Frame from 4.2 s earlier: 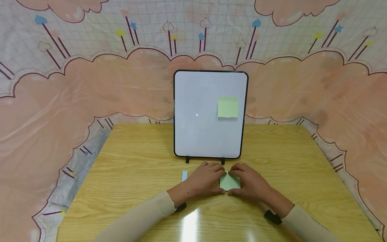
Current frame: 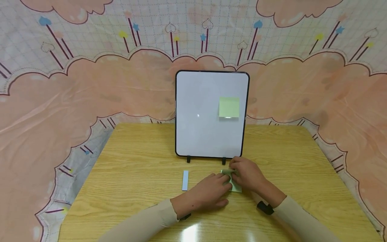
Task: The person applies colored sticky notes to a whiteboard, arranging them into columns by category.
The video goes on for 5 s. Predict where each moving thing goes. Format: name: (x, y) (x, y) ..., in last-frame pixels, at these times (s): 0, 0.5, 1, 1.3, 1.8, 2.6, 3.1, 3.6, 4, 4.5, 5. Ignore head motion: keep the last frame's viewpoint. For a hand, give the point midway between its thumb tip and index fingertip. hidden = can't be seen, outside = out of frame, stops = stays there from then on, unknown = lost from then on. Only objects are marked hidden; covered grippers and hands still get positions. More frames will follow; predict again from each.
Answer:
green square sticky note: (230, 171) (230, 170) (230, 168) (231, 160) (230, 154) (229, 149) (229, 146) (229, 141) (229, 139) (228, 136) (228, 134)
right hand: (227, 174) (227, 171) (228, 168) (229, 161) (230, 156) (230, 150) (230, 146) (231, 141) (231, 139) (231, 137) (230, 135)

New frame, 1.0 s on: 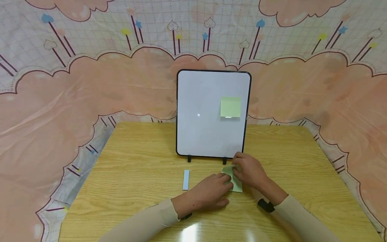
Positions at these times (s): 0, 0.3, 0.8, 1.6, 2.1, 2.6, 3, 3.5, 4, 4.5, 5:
green square sticky note: (231, 168) (232, 160) (232, 154) (230, 148) (230, 146) (230, 141) (230, 138) (229, 135) (229, 133) (229, 131) (228, 130)
right hand: (229, 168) (230, 161) (231, 155) (231, 150) (231, 146) (232, 141) (232, 139) (232, 137) (231, 134) stops

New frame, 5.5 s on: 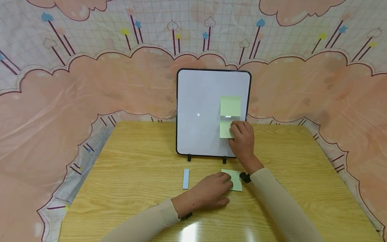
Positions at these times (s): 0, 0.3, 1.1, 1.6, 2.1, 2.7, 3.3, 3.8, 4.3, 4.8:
left hand: (226, 193) (225, 193) (225, 193) (225, 193) (225, 193) (226, 187) (226, 170) (224, 156) (225, 145) (226, 140)
right hand: (229, 131) (230, 131) (227, 132) (225, 136) (225, 137) (226, 138) stops

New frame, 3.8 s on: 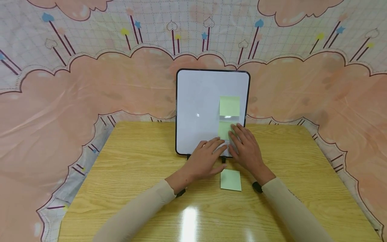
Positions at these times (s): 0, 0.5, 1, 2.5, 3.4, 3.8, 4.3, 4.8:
left hand: (223, 155) (224, 144) (225, 140) (224, 138) (218, 138) (217, 140) (216, 142) (214, 147)

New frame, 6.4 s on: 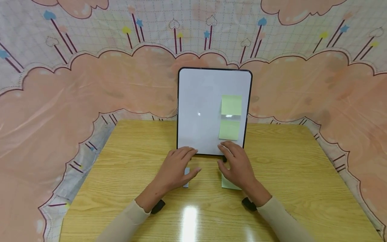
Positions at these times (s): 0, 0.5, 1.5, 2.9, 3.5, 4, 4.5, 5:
left hand: (195, 160) (189, 165) (184, 176) (181, 177) stops
right hand: (214, 153) (207, 157) (193, 165) (181, 184) (181, 183) (181, 183) (181, 181) (181, 178)

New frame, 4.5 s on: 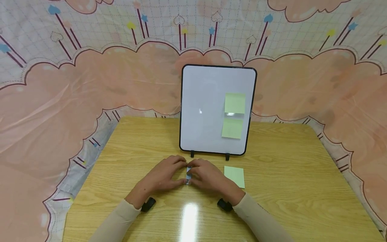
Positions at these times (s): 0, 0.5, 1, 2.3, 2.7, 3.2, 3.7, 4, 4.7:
right hand: (184, 178) (184, 175) (185, 176) (185, 179) (186, 178) (186, 176) (185, 176) (185, 175) (185, 170)

